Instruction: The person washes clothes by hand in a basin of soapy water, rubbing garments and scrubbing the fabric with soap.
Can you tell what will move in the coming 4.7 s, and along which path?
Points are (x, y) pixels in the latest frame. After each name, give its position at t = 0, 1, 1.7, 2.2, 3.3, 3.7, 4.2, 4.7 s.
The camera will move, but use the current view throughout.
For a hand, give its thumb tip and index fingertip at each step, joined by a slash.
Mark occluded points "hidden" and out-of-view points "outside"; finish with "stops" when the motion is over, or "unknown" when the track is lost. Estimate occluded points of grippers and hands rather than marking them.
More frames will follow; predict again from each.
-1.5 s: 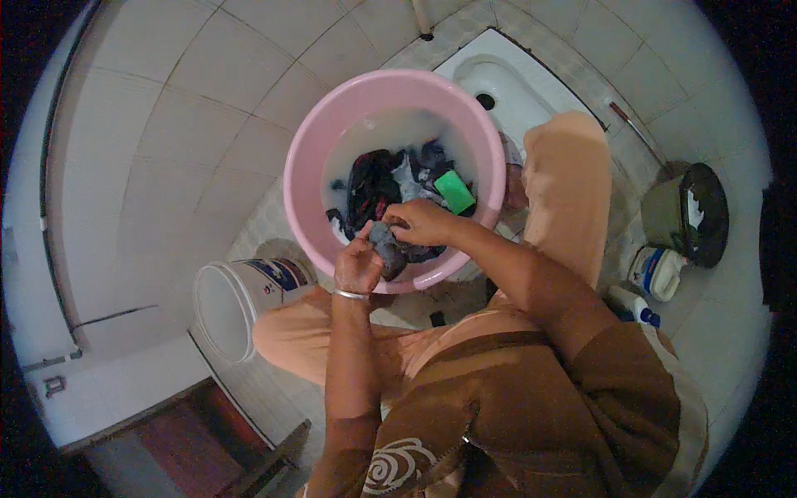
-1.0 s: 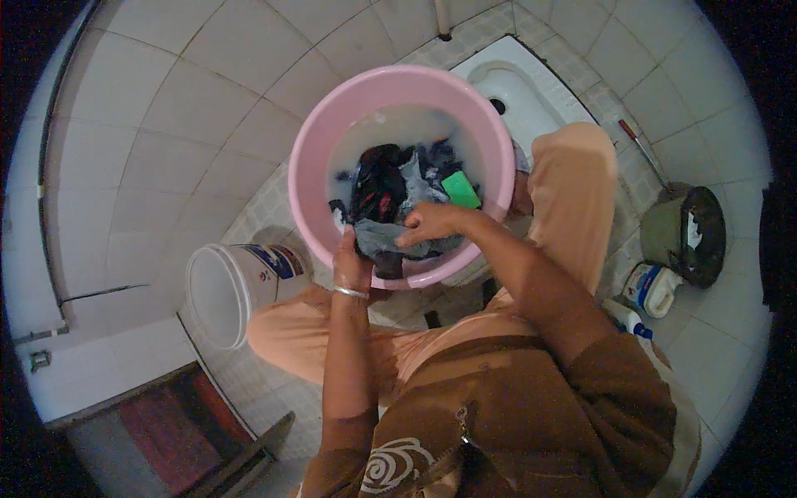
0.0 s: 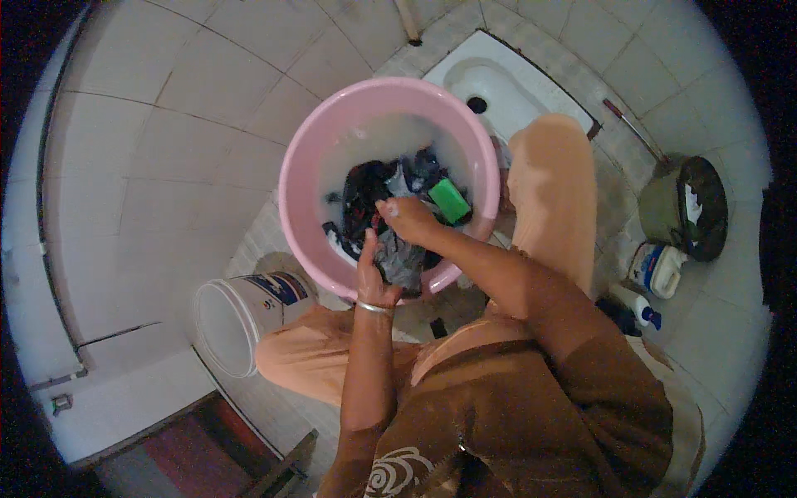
grey wet garment: (400, 259) (405, 262) (405, 242) (399, 259) (396, 246) (376, 256) (402, 260) (409, 272)
left hand: (371, 233)/(394, 225) (388, 262)/(397, 261) (360, 252)/(371, 242) (379, 232)/(389, 225) (351, 256)/(361, 245) (335, 250)/(348, 237) (369, 235)/(382, 226) (384, 247)/(398, 240)
right hand: (377, 210)/(386, 217) (410, 273)/(421, 256) (346, 281)/(349, 270) (368, 222)/(376, 223) (339, 261)/(349, 260) (390, 250)/(395, 233) (368, 246)/(373, 241) (372, 231)/(388, 236)

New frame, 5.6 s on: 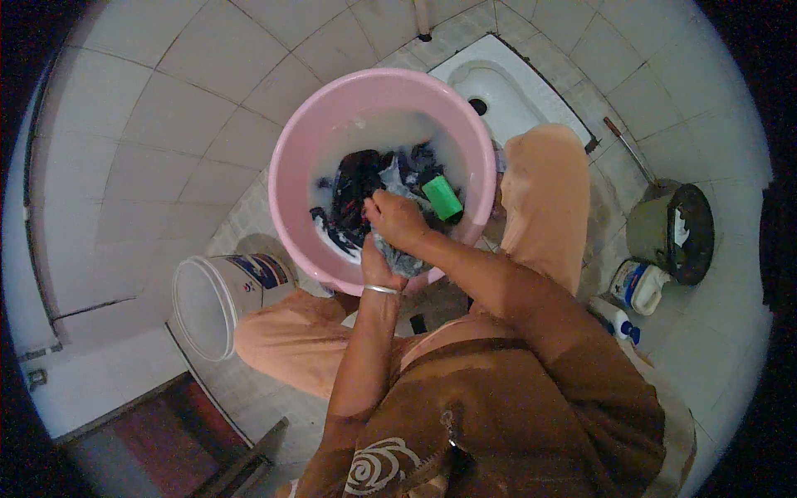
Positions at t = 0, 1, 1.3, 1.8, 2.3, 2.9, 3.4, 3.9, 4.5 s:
grey wet garment: (401, 254) (395, 259) (398, 273) (363, 247) (397, 259) (371, 250) (395, 232) (377, 250) (398, 239)
left hand: (369, 229)/(382, 221) (365, 241)/(375, 234) (364, 232)/(390, 228) (315, 242)/(327, 228) (367, 240)/(372, 228) (331, 244)/(343, 232) (353, 233)/(369, 221) (342, 246)/(340, 243) (360, 232)/(374, 221)
right hand: (359, 210)/(372, 214) (361, 236)/(369, 232) (360, 235)/(369, 232) (387, 228)/(386, 209) (347, 228)/(358, 218) (358, 224)/(360, 223) (350, 252)/(358, 249) (380, 236)/(377, 225) (346, 256)/(354, 252)

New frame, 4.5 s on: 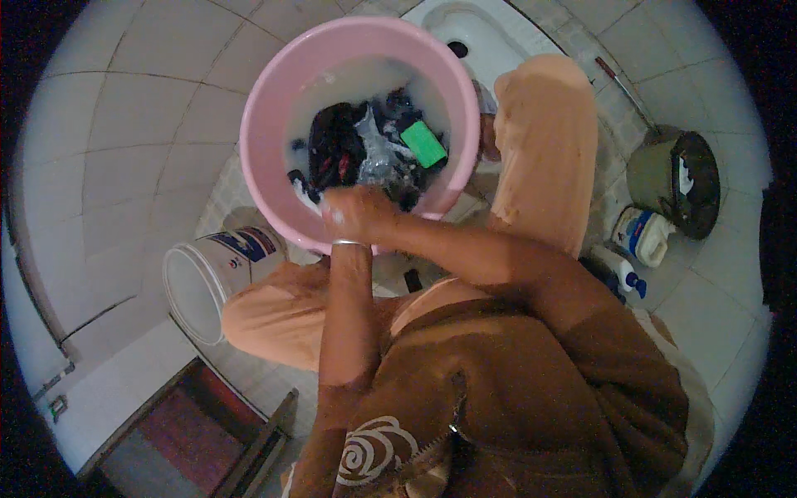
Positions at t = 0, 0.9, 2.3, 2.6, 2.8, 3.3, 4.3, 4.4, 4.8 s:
grey wet garment: (386, 184) (361, 210) (353, 189) (369, 204) (385, 180) (390, 186) (352, 190) (355, 195) (370, 200)
left hand: (344, 180)/(359, 167) (327, 192)/(337, 188) (331, 187)/(336, 182) (343, 180)/(353, 165) (341, 182)/(355, 168) (338, 191)/(347, 185) (325, 192)/(333, 186) (321, 195)/(329, 184) (357, 181)/(365, 170)
right hand: (330, 207)/(339, 202) (333, 189)/(346, 188) (346, 177)/(344, 159) (336, 182)/(340, 177) (331, 197)/(339, 189) (324, 219)/(328, 213) (349, 160)/(355, 161) (337, 173)/(343, 174) (336, 182)/(347, 186)

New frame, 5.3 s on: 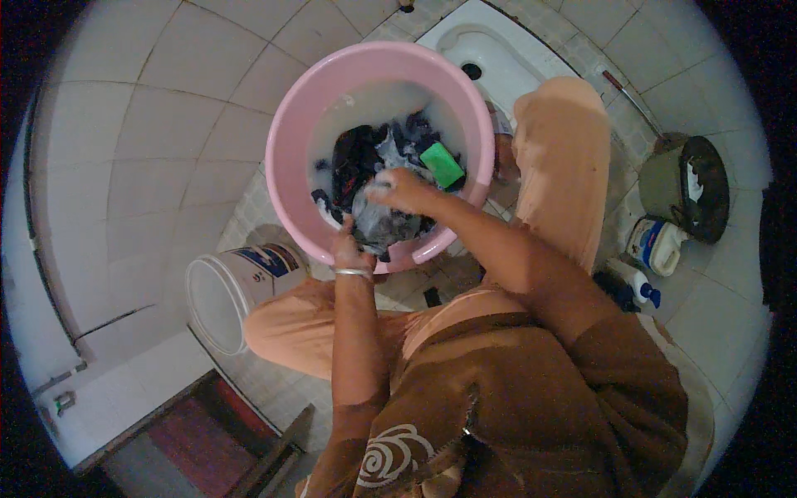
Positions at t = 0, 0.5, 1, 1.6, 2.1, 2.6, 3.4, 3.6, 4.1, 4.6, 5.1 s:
grey wet garment: (381, 220) (393, 233) (372, 212) (376, 209) (383, 198) (392, 223) (375, 219) (367, 212) (372, 215) (360, 213) (396, 232)
left hand: (350, 212)/(364, 203) (372, 209)/(384, 196) (334, 215)/(332, 224) (348, 210)/(346, 209) (327, 205)/(339, 192) (356, 202)/(371, 191) (351, 216)/(355, 207) (341, 217)/(345, 207) (335, 208)/(333, 205) (310, 211)/(321, 200) (371, 208)/(379, 195)
right hand: (369, 203)/(380, 191) (369, 201)/(370, 197) (395, 214)/(395, 204) (398, 193)/(393, 183) (391, 180)/(392, 184) (355, 206)/(365, 201) (393, 205)/(389, 192) (383, 188)/(384, 185) (389, 205)/(396, 193) (379, 200)/(391, 192) (356, 199)/(370, 202)

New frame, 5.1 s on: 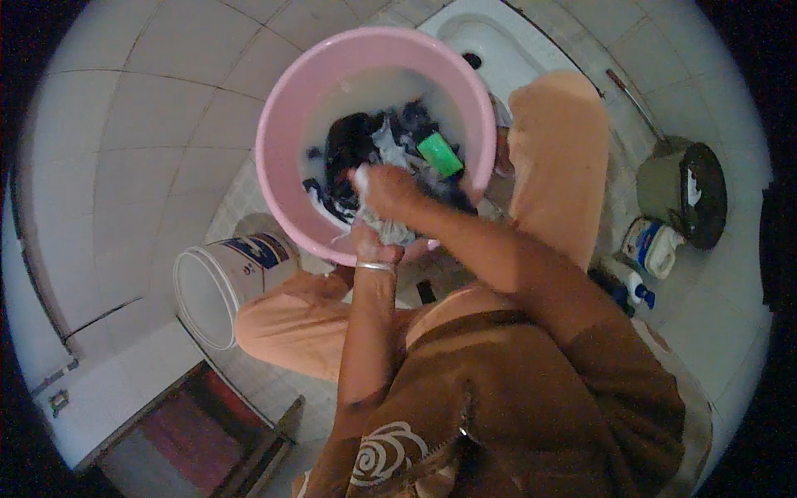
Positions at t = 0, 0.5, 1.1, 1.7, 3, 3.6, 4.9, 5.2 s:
grey wet garment: (391, 225) (400, 223) (369, 204) (380, 208) (379, 217) (399, 204) (391, 215) (404, 193)
left hand: (365, 200)/(374, 187) (371, 196)/(387, 186) (321, 206)/(337, 198) (344, 192)/(361, 185) (344, 190)/(362, 186) (361, 204)/(372, 193) (354, 193)/(363, 181) (355, 192)/(370, 181)
right hand: (350, 191)/(364, 194) (360, 164)/(373, 167) (372, 191)/(362, 180) (348, 212)/(358, 202) (361, 178)/(376, 192) (345, 218)/(346, 207) (343, 201)/(347, 196) (342, 196)/(349, 197)

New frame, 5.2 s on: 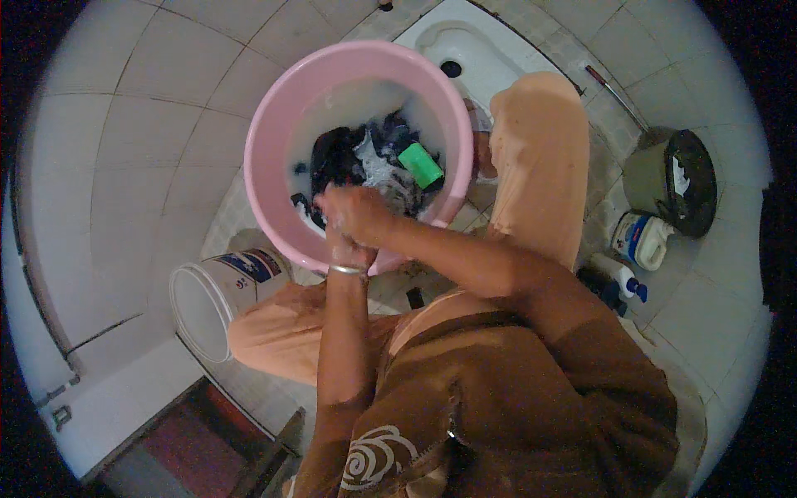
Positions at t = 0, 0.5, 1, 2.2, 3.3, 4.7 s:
grey wet garment: (386, 202) (334, 212) (381, 220) (387, 215) (405, 196) (400, 231)
left hand: (339, 203)/(353, 192) (282, 217)/(299, 200) (382, 234)/(374, 216) (381, 225)/(385, 227) (390, 218)/(386, 181) (453, 274)/(443, 247)
right hand: (325, 208)/(333, 208) (368, 193)/(363, 204) (358, 205)/(367, 201) (374, 217)/(379, 218) (380, 200)/(371, 189) (396, 202)/(397, 204)

